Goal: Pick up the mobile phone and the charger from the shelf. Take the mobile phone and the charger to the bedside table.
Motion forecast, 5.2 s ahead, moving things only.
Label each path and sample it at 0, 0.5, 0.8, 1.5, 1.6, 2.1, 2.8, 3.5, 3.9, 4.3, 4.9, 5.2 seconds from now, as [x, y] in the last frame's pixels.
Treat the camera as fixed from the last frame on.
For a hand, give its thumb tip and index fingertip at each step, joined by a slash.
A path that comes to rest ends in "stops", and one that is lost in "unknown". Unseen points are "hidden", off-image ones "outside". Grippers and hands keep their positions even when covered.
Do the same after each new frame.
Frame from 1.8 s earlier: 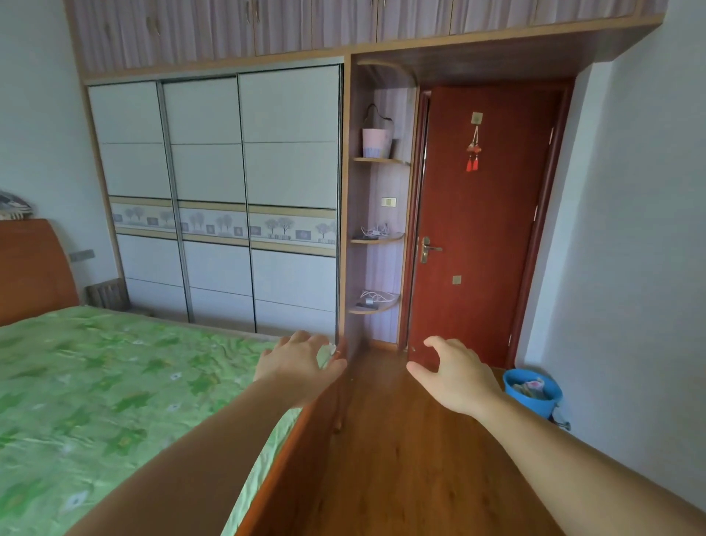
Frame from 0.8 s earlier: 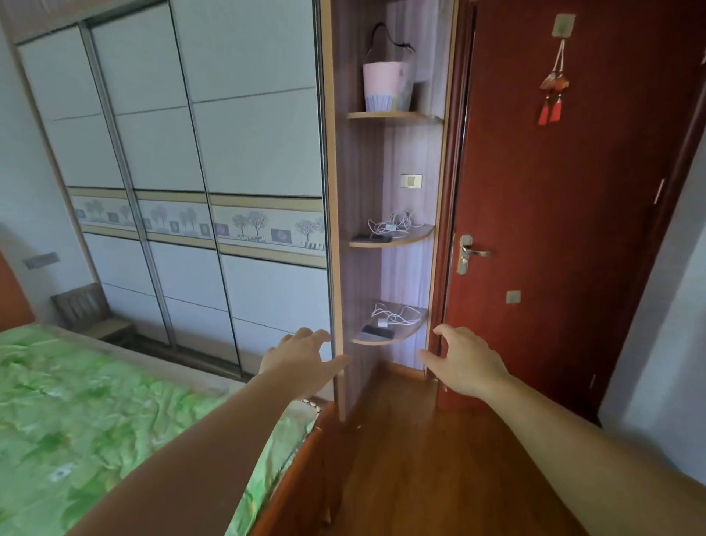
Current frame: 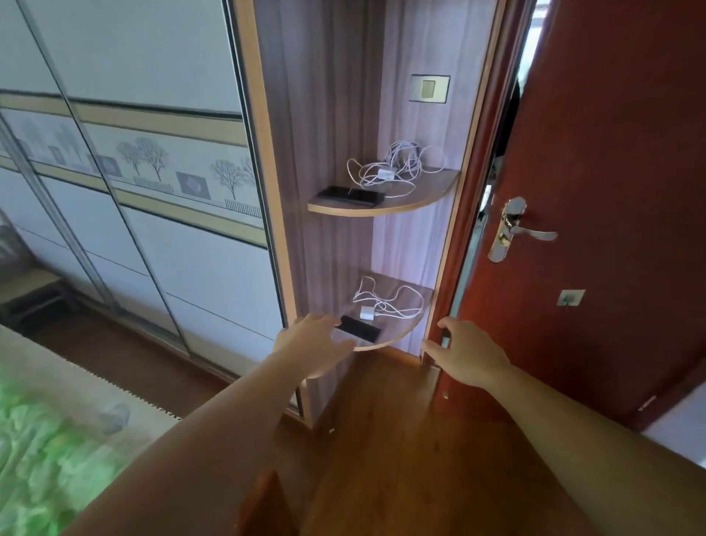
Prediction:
black smartphone with grey edge: [359, 328] [359, 328] [359, 328] [356, 326] [357, 326] [353, 325] [351, 298] [322, 381] outside hidden hidden hidden
white charger with cable: [373, 311] [373, 311] [373, 311] [373, 311] [368, 311] [372, 309] [378, 273] [344, 344] outside hidden hidden hidden
left hand: [357, 338]/[340, 318] [385, 264]/[370, 263] [380, 265]/[364, 269] [377, 320]/[342, 324] [378, 322]/[340, 322] [373, 327]/[336, 323] [370, 292]/[353, 299] [345, 354]/[333, 371] outside unknown
right hand: [418, 336]/[435, 321] [415, 260]/[419, 255] [401, 259]/[403, 254] [380, 313]/[375, 300] [383, 316]/[379, 308] [385, 306]/[384, 309] [381, 266]/[384, 269] [340, 334]/[355, 326] outside unknown

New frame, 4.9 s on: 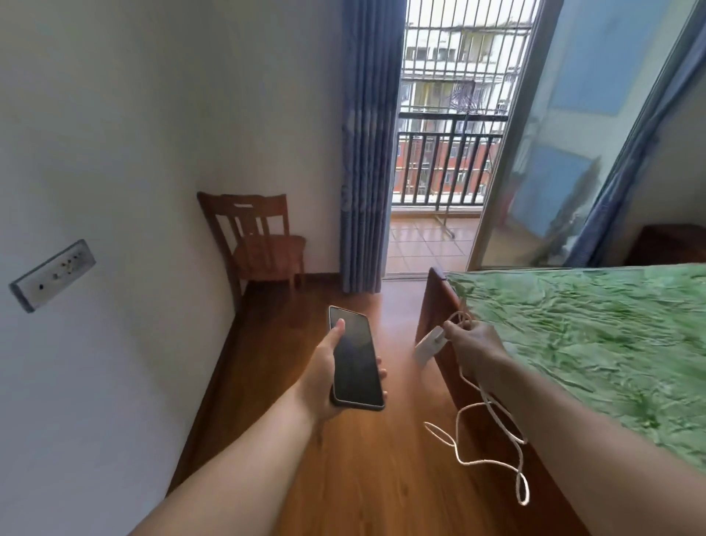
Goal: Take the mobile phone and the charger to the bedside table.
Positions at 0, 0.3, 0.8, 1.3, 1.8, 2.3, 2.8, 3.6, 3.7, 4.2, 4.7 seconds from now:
black smartphone with grey edge: [356, 358] [351, 282] [349, 204] [378, 184] [435, 164] [484, 164] [544, 168] [645, 180] [655, 178] [693, 176] outside
white charger with cable: [431, 345] [401, 283] [383, 212] [401, 194] [457, 179] [505, 172] [568, 177] [666, 180] [677, 178] outside outside
left hand: [344, 325]/[377, 354] [339, 258]/[365, 280] [342, 187]/[360, 203] [376, 168]/[384, 186] [440, 151]/[443, 167] [488, 155]/[490, 168] [550, 157]/[551, 172] [650, 173]/[651, 183] [660, 170]/[661, 181] [697, 166]/[700, 179] outside
right hand: [446, 318]/[445, 335] [407, 262]/[409, 272] [389, 199]/[390, 202] [405, 183]/[406, 188] [463, 172]/[462, 171] [513, 168]/[510, 165] [573, 173]/[572, 173] [673, 176]/[672, 176] [685, 174]/[684, 174] outside outside

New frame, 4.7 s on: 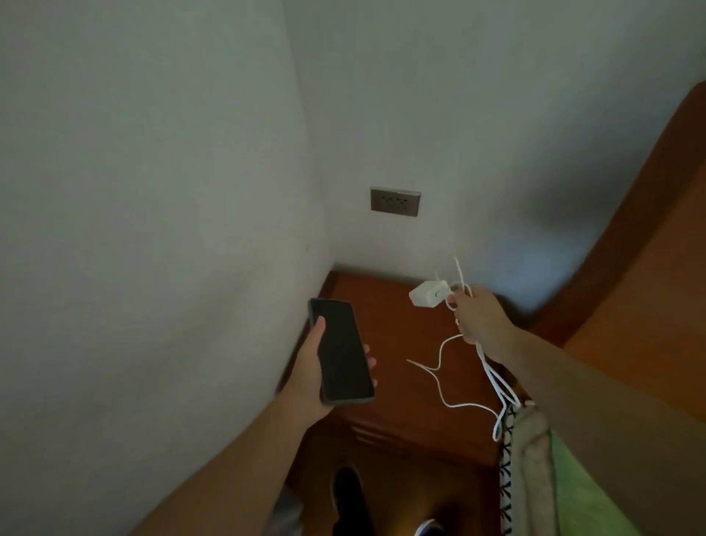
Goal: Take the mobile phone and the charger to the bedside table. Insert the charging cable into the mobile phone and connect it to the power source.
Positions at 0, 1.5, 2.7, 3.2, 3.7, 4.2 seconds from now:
black smartphone with grey edge: [342, 351] [370, 341] [358, 303] [365, 307] [362, 315] [360, 314]
white charger with cable: [431, 294] [407, 370] [396, 352] [404, 375] [406, 391] [403, 390]
left hand: [328, 320]/[362, 338] [362, 330]/[382, 344] [349, 293]/[368, 300] [346, 294]/[377, 298] [346, 301]/[373, 304] [344, 301]/[371, 306]
right hand: [457, 291]/[444, 298] [424, 379]/[421, 381] [403, 297]/[393, 300] [381, 332]/[369, 342] [382, 350]/[374, 360] [377, 344]/[365, 354]

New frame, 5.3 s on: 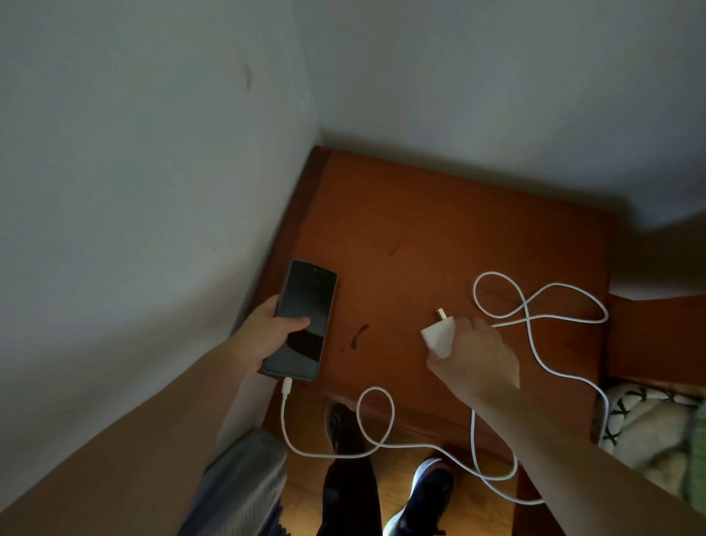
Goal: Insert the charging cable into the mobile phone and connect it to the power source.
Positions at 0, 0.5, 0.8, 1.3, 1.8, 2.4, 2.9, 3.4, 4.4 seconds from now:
black smartphone with grey edge: [300, 320] [315, 306] [318, 303] [296, 292] hidden hidden hidden hidden hidden
white charger with cable: [441, 337] [402, 287] [390, 278] [431, 195] outside outside outside outside outside
left hand: [314, 320]/[307, 302] [324, 314]/[303, 284] [328, 311]/[297, 277] [379, 229]/[370, 205] outside/[530, 13] outside/[518, 5] outside outside outside
right hand: [425, 347]/[450, 321] [382, 306]/[412, 272] [372, 295]/[404, 262] [408, 211]/[423, 201] outside/[473, 3] outside outside outside outside

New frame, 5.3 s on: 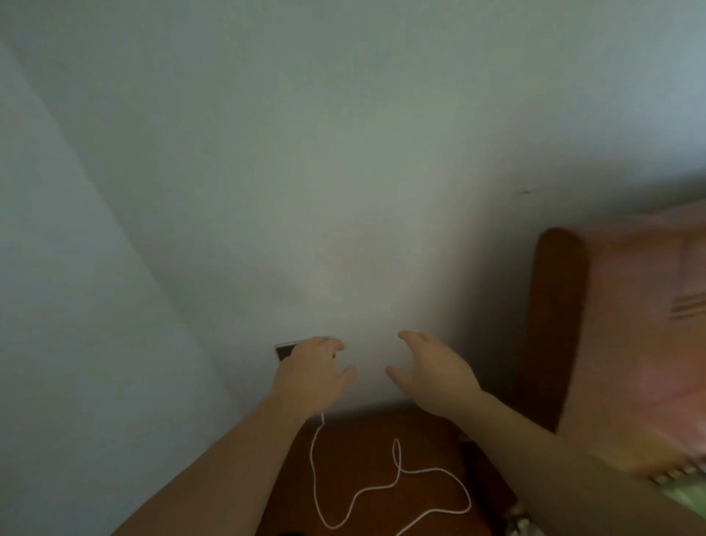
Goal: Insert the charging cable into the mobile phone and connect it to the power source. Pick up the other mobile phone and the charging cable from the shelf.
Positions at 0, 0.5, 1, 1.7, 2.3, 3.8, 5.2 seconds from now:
left hand: [355, 362]/[343, 341] outside/[651, 500] unknown
right hand: [383, 360]/[397, 323] outside unknown

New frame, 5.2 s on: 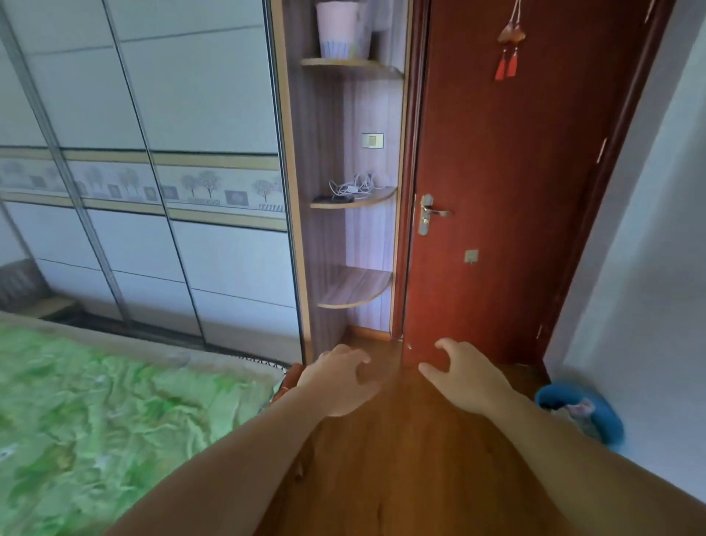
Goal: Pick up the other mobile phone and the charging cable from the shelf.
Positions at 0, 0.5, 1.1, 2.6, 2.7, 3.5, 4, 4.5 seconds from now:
left hand: [380, 381]/[371, 356] [377, 253]/[371, 248] [346, 199]/[345, 195] [340, 202]/[316, 195] [338, 203]/[315, 195] [340, 204]/[320, 200] [356, 200]/[330, 197] [354, 206]/[333, 198]
right hand: [417, 362]/[433, 341] [397, 239]/[402, 232] [360, 200]/[363, 193] [342, 193]/[347, 191] [345, 193]/[345, 188] [341, 190]/[346, 196] [352, 197]/[350, 196] [355, 201]/[353, 195]

